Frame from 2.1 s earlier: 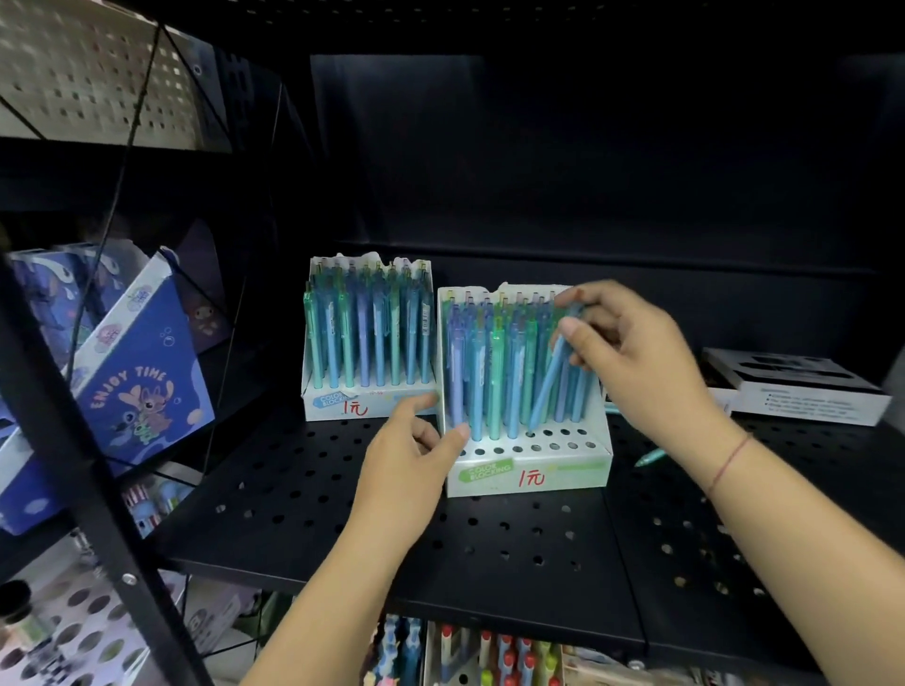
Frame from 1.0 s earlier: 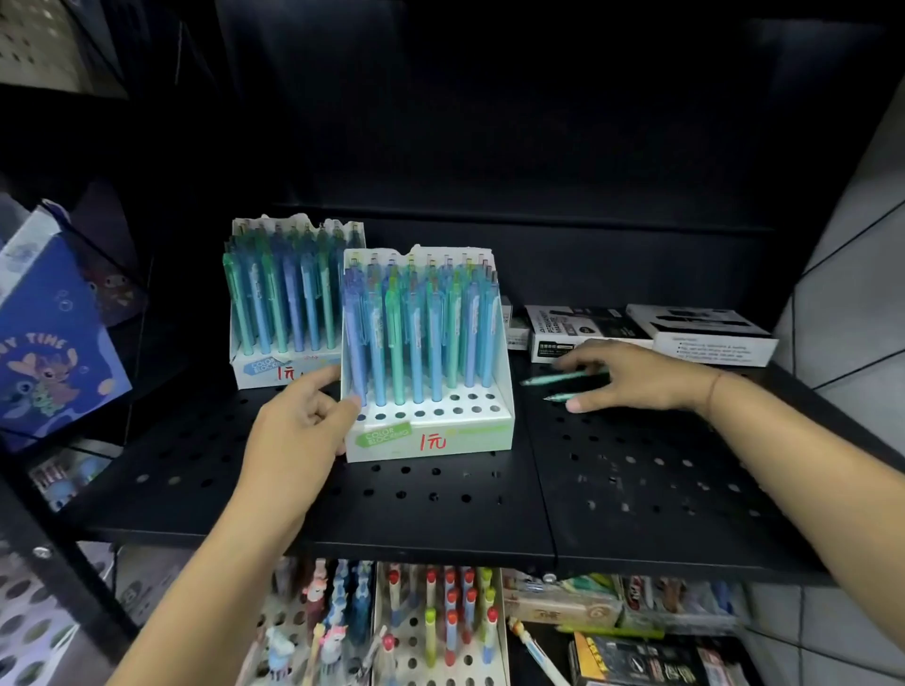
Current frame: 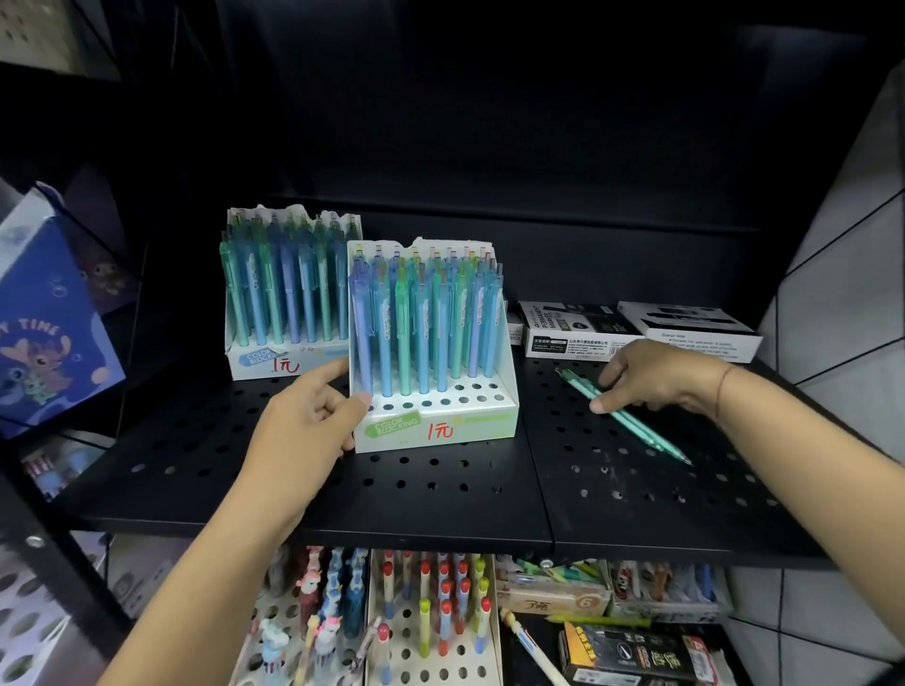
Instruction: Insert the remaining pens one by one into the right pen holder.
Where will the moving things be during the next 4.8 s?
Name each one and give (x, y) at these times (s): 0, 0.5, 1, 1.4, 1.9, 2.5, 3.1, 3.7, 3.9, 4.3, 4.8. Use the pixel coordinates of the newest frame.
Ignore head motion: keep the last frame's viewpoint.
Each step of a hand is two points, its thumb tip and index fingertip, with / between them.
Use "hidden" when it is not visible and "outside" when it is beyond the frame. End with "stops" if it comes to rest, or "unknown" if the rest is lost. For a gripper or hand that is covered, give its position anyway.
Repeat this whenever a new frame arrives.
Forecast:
pen holder box with green label: (431, 348) (431, 348) (431, 348) (431, 348) (431, 348) (431, 348) (431, 348) (431, 348) (431, 348) (424, 342) (464, 353)
pen holder box with blue label: (288, 294) (288, 294) (288, 294) (288, 294) (288, 294) (288, 294) (288, 294) (288, 294) (288, 294) (283, 292) (282, 312)
green pen: (608, 407) (602, 399) (457, 280) (352, 290) (360, 297) (430, 320) (491, 322) (480, 324) (480, 324) hidden hidden
green pen: (636, 424) (640, 415) (483, 355) (485, 298) (467, 321) (461, 325) (461, 325) (461, 325) (461, 325) hidden hidden
left hand: (366, 387)/(345, 346) (348, 358)/(335, 334) (483, 357)/(499, 348) (369, 350)/(385, 346) (373, 355)/(382, 331) (419, 374)/(431, 352) (408, 389)/(346, 314) (315, 343)/(305, 319) (312, 345)/(305, 331) (315, 355)/(314, 357) (302, 373)/(304, 381)
right hand: (586, 413)/(597, 386) (577, 392)/(612, 390) (455, 308)/(456, 321) (479, 257)/(487, 201) (463, 293)/(466, 244) (435, 288)/(424, 254) (489, 284)/(485, 245) (495, 309)/(496, 273) (453, 408)/(455, 391) (440, 435)/(464, 421) (490, 443)/(520, 435)

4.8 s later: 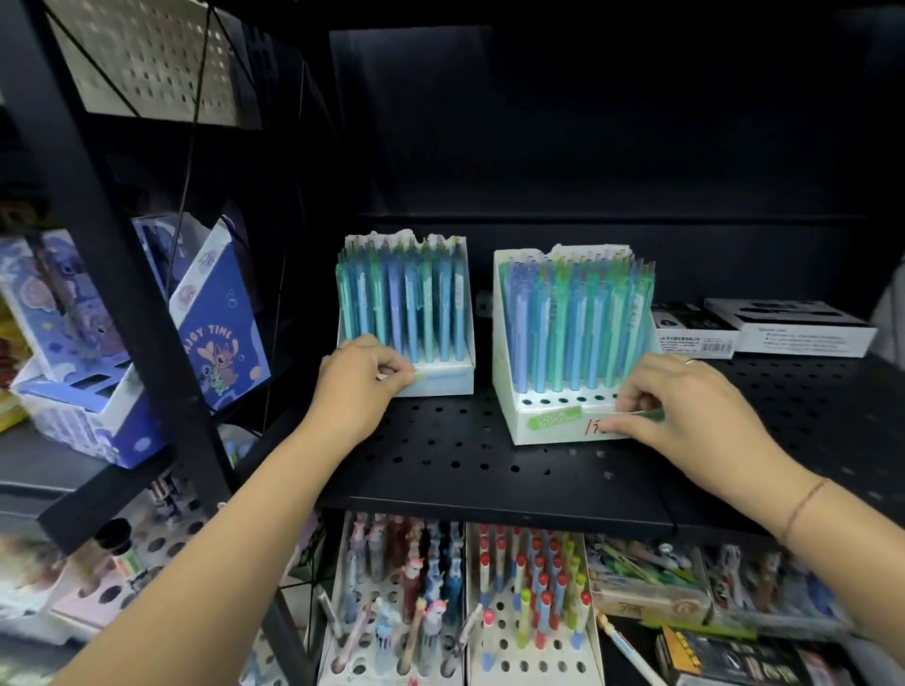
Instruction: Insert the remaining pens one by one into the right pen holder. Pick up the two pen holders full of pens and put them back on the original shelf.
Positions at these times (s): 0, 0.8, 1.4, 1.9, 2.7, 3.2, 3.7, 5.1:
pen holder box with green label: (575, 345) (652, 368) (758, 426) (741, 416) (808, 467) outside outside outside
pen holder box with blue label: (406, 314) (473, 364) (540, 433) (525, 416) (584, 514) outside hidden hidden
left hand: (412, 371)/(416, 377) (464, 421)/(467, 429) (512, 496)/(508, 478) (468, 457)/(426, 450) (528, 592)/(489, 532) outside unknown
right hand: (596, 434)/(628, 424) (654, 460)/(692, 460) (787, 511)/(809, 509) (801, 484)/(794, 505) (842, 527)/(825, 494) outside outside outside

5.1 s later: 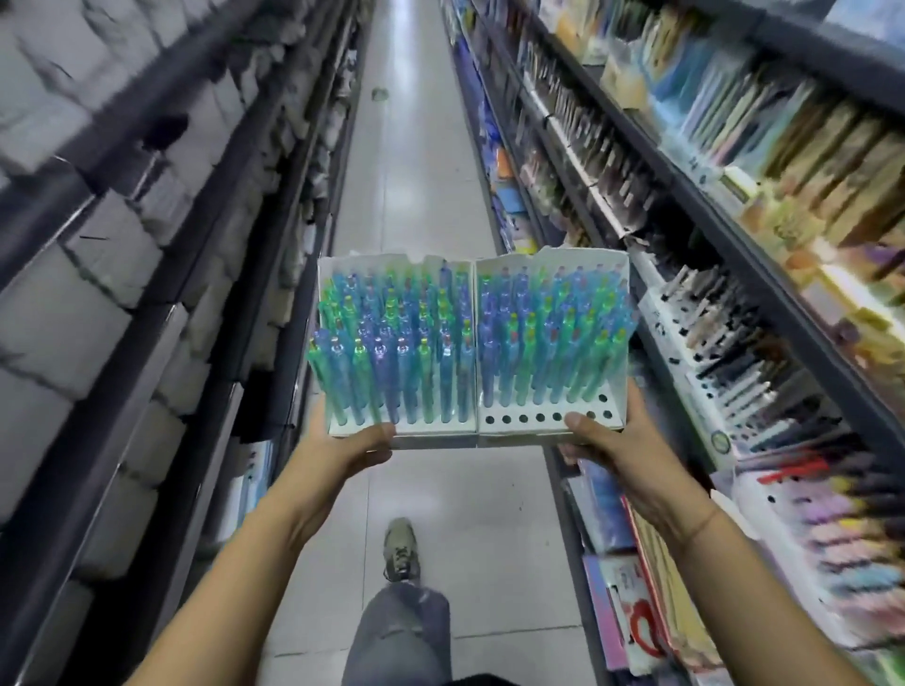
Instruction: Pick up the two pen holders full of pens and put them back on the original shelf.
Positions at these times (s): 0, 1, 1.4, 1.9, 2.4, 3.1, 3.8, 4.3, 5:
pen holder box with green label: (553, 345) (445, 91) (435, 59) (425, 16) outside outside outside outside outside
pen holder box with blue label: (394, 349) (370, 93) (371, 54) (368, 1) outside outside outside outside outside
left hand: (398, 433)/(376, 392) (369, 121)/(361, 117) (371, 74)/(364, 75) (365, 16)/(361, 17) outside outside outside outside outside
right hand: (564, 416)/(590, 368) (451, 120)/(465, 96) (439, 78)/(453, 64) (423, 34)/(438, 27) outside outside outside outside outside

